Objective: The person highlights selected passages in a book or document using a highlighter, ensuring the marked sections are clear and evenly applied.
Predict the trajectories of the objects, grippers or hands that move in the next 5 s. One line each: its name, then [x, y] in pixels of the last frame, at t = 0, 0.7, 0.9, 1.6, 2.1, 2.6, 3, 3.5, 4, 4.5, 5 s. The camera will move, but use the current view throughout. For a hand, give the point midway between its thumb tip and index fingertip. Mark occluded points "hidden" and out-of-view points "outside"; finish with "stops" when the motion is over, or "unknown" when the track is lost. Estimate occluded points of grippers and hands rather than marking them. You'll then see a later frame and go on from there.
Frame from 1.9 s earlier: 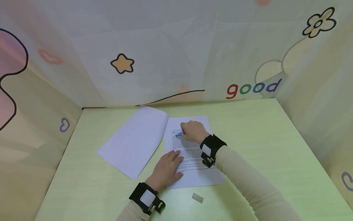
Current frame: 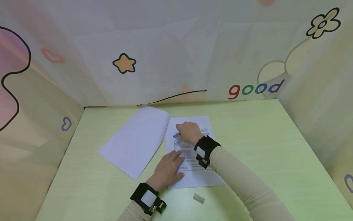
blue highlighter: [177, 135] [179, 135] [180, 135] [184, 135] [187, 134] [189, 134] [191, 134] [194, 134] [196, 134] [198, 133] [201, 133]
right hand: [182, 131] [184, 131] [185, 131] [188, 131] [191, 131] [193, 131] [195, 131] [198, 131] [201, 132] [203, 132] [205, 131]

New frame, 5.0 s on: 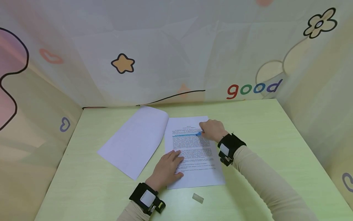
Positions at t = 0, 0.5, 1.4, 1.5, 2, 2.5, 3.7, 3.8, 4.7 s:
blue highlighter: [200, 133] [202, 133] [206, 133] [206, 133] [209, 133] [211, 133] [203, 133] [201, 133] [184, 135]
right hand: [204, 131] [206, 131] [210, 130] [211, 130] [213, 131] [216, 130] [208, 130] [206, 130] [190, 132]

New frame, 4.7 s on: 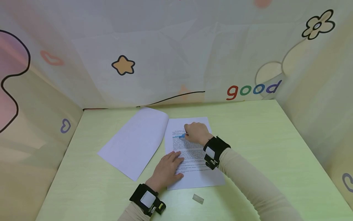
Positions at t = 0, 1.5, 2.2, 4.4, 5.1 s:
blue highlighter: [184, 136] [177, 137] [176, 137] [186, 136] [191, 136]
right hand: [190, 133] [183, 133] [182, 134] [190, 132] [195, 132]

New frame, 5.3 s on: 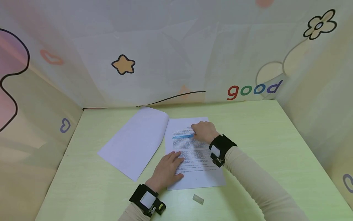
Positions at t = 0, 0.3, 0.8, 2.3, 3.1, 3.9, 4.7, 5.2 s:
blue highlighter: [192, 136] [194, 135] [196, 135] [205, 135] [210, 135] [211, 133] [205, 134] [203, 133]
right hand: [196, 132] [198, 132] [201, 132] [209, 132] [213, 132] [216, 130] [209, 132] [208, 131]

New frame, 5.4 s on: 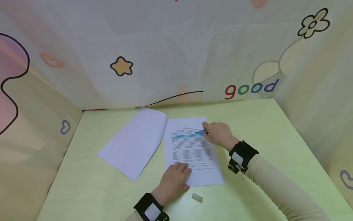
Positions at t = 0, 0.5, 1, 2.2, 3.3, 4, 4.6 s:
blue highlighter: [202, 132] [201, 132] [200, 131] [202, 128] [212, 119] [216, 119] [214, 122]
stapled printed document: [189, 152] [189, 152] [189, 151] [189, 151] [184, 151] [173, 149] [168, 145]
left hand: [192, 174] [192, 174] [192, 174] [192, 169] [183, 158] [157, 150] [136, 149]
right hand: [206, 130] [205, 131] [204, 130] [206, 127] [217, 120] [220, 120] [219, 122]

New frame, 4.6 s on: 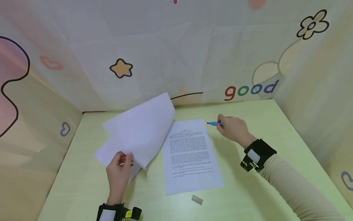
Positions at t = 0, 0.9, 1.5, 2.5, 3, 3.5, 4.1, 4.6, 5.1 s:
blue highlighter: [215, 123] [213, 124] [213, 124] [211, 127] [208, 129] [204, 134] [197, 139] [194, 141] [190, 147]
stapled printed document: [168, 147] [169, 149] [169, 150] [185, 154] [185, 154] [186, 155] hidden hidden [189, 154]
left hand: [136, 152] [123, 159] [112, 163] [141, 156] [163, 158] [174, 162] unknown
right hand: [219, 124] [217, 124] [217, 125] [215, 127] [212, 129] [208, 133] [202, 137] [198, 139] [195, 144]

